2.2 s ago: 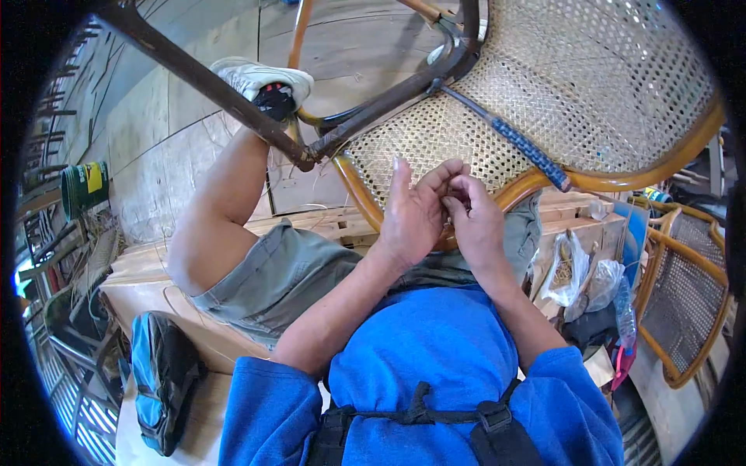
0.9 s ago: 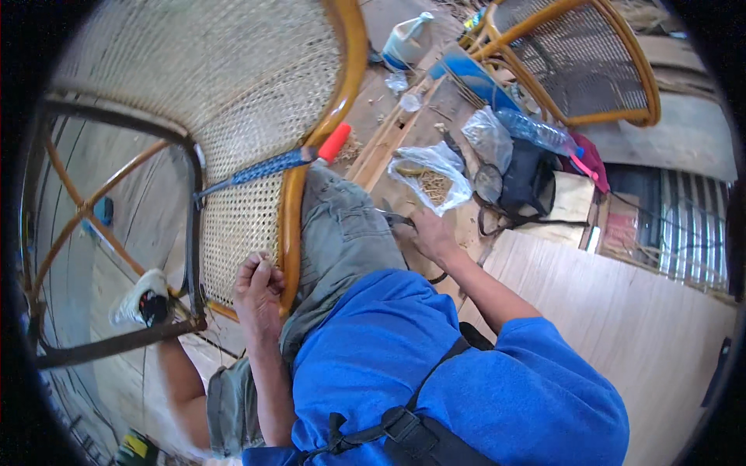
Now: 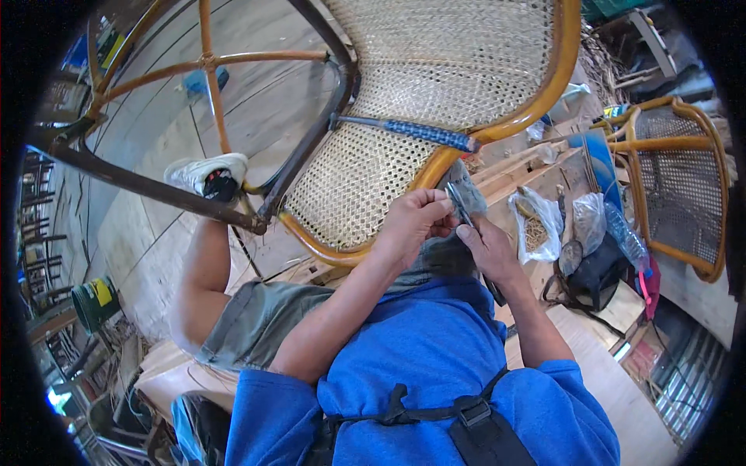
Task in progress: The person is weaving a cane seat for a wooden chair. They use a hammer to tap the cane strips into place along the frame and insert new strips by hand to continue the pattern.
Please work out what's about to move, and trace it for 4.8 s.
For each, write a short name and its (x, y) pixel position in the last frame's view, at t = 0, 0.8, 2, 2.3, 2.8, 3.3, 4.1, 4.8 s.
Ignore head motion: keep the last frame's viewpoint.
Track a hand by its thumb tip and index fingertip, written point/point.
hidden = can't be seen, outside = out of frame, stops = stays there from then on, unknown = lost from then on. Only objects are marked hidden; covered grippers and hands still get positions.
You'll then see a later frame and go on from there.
black-handled metal scissors: (471, 231) (499, 249) hidden hidden hidden hidden hidden hidden
left hand: (449, 203)/(448, 201) (454, 205)/(453, 203) (301, 185)/(300, 186) (300, 181)/(299, 184) (297, 180)/(295, 182) (296, 177)/(295, 181) (299, 177)/(301, 181) (300, 177)/(303, 182)
right hand: (459, 228)/(464, 223) (491, 235)/(494, 235) (318, 158)/(315, 154) (315, 162)/(313, 158) (314, 162)/(312, 159) (316, 161)/(313, 160) stops

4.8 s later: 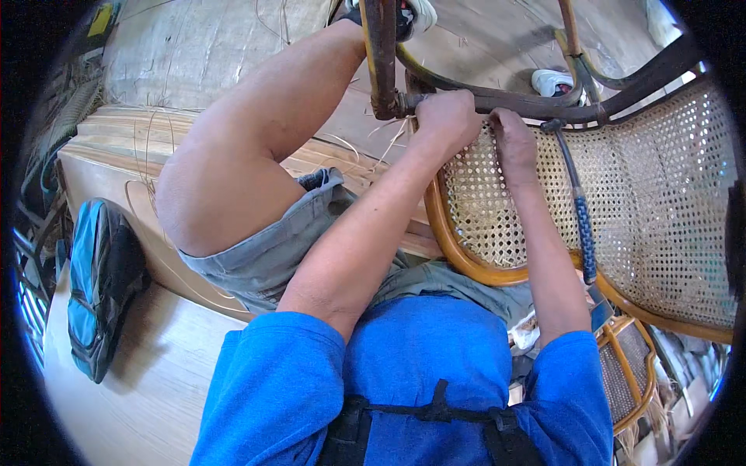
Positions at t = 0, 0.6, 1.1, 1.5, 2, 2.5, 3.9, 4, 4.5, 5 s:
hammer with blue patterned grip: (579, 198) (579, 198) (579, 198) (579, 198) (579, 198) (577, 194) (529, 184) (525, 188) (526, 186) (551, 193)
thin cane strip: (397, 137) (398, 135) (400, 136) (399, 134) (400, 134) (400, 136) (401, 139) (401, 138) (402, 136) (394, 120)
right hand: (497, 124)/(493, 114) (498, 124)/(492, 113) (495, 123)/(494, 111) (494, 128)/(487, 117) (493, 130)/(486, 118) (574, 211)/(581, 195) (522, 189)/(532, 196) (518, 192)/(530, 197) (519, 189)/(529, 198) (547, 203)/(556, 201)

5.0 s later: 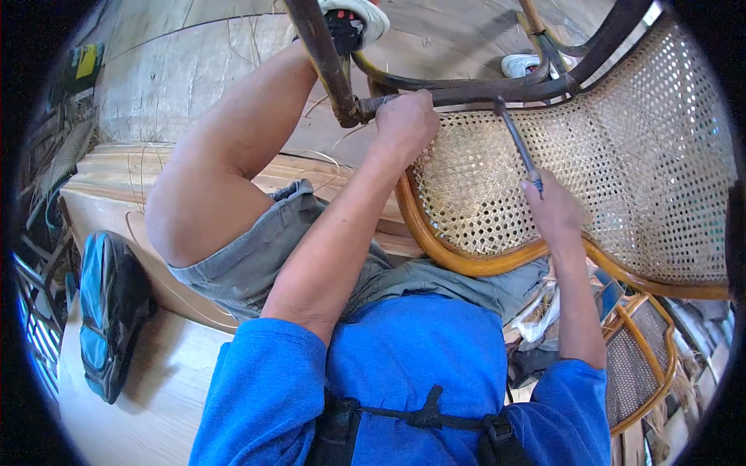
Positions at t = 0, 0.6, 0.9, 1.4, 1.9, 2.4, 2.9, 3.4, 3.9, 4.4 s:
hammer with blue patterned grip: (533, 175) (552, 176) (548, 181) stops
thin pointed awl tool: hidden hidden hidden hidden (513, 327) (584, 252) (508, 191) (479, 129) stops
thin cane strip: (364, 128) hidden hidden hidden hidden (388, 131) (388, 131) (368, 147) stops
left hand: (428, 111)/(421, 113) (437, 108)/(418, 101) (435, 103)/(419, 102) (435, 103)/(412, 102) (435, 100)/(420, 101) (529, 173)/(512, 161) (489, 194)/(480, 190) (431, 120)/(420, 120) (432, 116)/(422, 113) (431, 114)/(420, 112)
right hand: (527, 185)/(537, 182) (577, 207)/(579, 196) (537, 301)/(532, 305) (504, 322)/(511, 317) (510, 335)/(515, 326) (597, 261)/(600, 249) (512, 198)/(516, 199) (488, 132)/(495, 140) (486, 131)/(492, 138) (483, 128)/(492, 134)

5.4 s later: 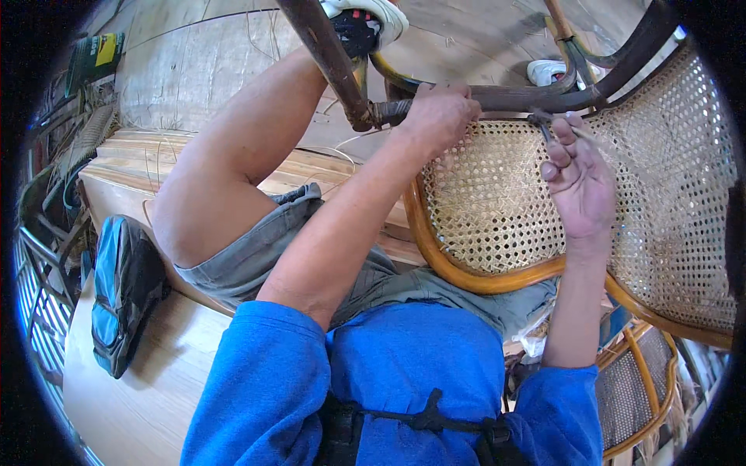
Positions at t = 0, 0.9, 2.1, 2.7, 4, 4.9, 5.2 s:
thin pointed awl tool: (577, 132) (529, 112) (505, 113) (497, 110) (502, 79) hidden hidden
thin cane strip: (495, 120) (468, 122) (464, 123) (463, 115) (458, 116) hidden hidden
left hand: (470, 121)/(466, 118) (447, 118)/(435, 113) (436, 111)/(436, 105) (445, 94)/(438, 93) (439, 102)/(432, 101) (431, 104)/(416, 100) (438, 104)/(417, 99)
right hand: (584, 132)/(569, 114) (504, 110)/(496, 111) (572, 58)/(525, 67) (556, 53)/(519, 64) outside/(506, 16) (503, 327)/(501, 327) (533, 334)/(534, 332)

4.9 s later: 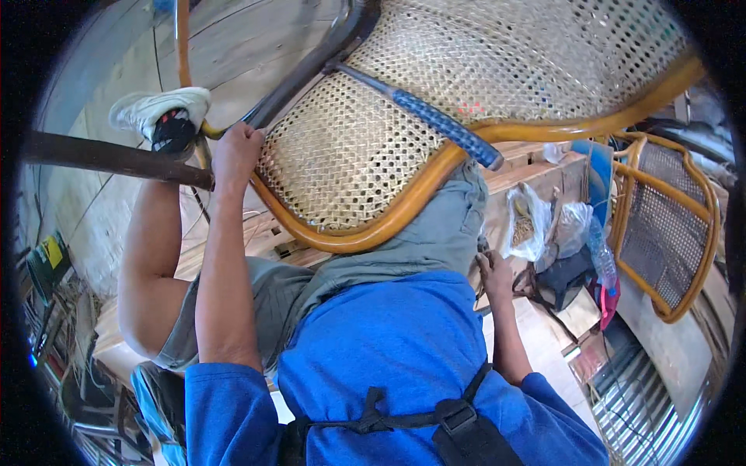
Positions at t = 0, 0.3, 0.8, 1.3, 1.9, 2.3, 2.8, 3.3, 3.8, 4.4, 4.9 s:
thin cane strip: hidden hidden hidden hidden hidden (235, 171) (239, 170) (238, 172) (239, 174) (285, 116) (288, 115)
left hand: (258, 130)/(249, 136) (261, 126)/(248, 135) (258, 126)/(246, 136) (259, 126)/(248, 134) (263, 132)/(257, 135) (269, 127)/(262, 133) stops
right hand: (484, 253)/(486, 254) (522, 239)/(523, 236) (520, 236)/(522, 233) (515, 231)/(515, 230) (526, 201)/(526, 195) (301, 107)/(301, 102) (298, 103)/(293, 98) (299, 104)/(292, 105) (300, 106)/(292, 104) (293, 99)/(291, 99) (302, 104)/(295, 101)

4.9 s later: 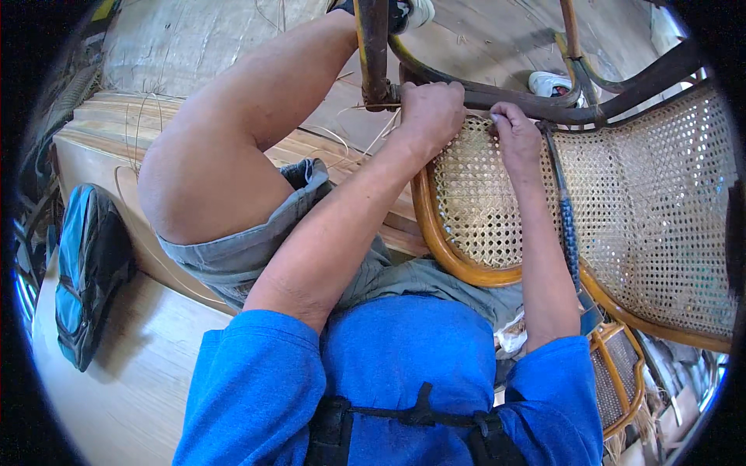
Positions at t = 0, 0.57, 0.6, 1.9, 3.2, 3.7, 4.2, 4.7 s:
thin cane strip: (478, 114) (475, 113) (476, 113) (404, 119) (490, 113) (468, 110) (469, 112) (397, 102)
left hand: (460, 104)/(447, 101) (461, 104)/(448, 100) (461, 105)/(449, 100) (480, 121)/(466, 122) (468, 111)/(455, 110) (447, 98)/(435, 102) (450, 104)/(441, 109) (472, 111)/(464, 115)
right hand: (495, 120)/(492, 111) (495, 115)/(487, 109) (495, 114)/(486, 108) (490, 116)/(491, 102) (508, 115)/(507, 108) (491, 127)/(487, 111) stops

